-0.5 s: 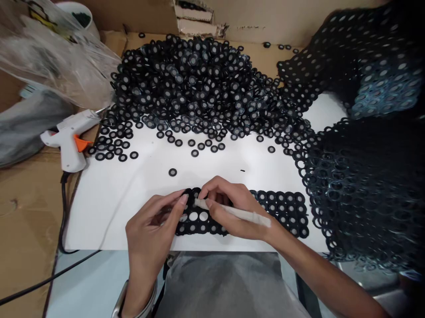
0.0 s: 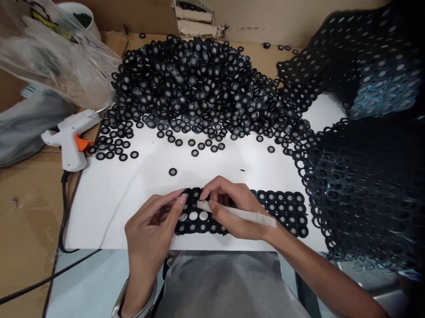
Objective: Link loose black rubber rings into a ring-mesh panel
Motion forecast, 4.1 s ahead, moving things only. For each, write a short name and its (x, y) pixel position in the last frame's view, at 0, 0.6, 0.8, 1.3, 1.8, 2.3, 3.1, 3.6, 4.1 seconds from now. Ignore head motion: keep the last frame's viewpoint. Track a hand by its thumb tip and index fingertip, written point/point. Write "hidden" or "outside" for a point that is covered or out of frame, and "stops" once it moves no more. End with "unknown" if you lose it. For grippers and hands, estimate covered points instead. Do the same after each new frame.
translucent white glue stick: (238, 213) (230, 219) (250, 215) (240, 219) (248, 223) (258, 226) (305, 245) (239, 221) (231, 241)
right hand: (211, 206)/(200, 200) (208, 213)/(197, 209) (221, 208)/(210, 205) (217, 205)/(205, 203) (220, 215)/(207, 213) (230, 211)/(217, 209) (269, 219)/(261, 219) (216, 216)/(212, 218) (222, 241)/(214, 243)

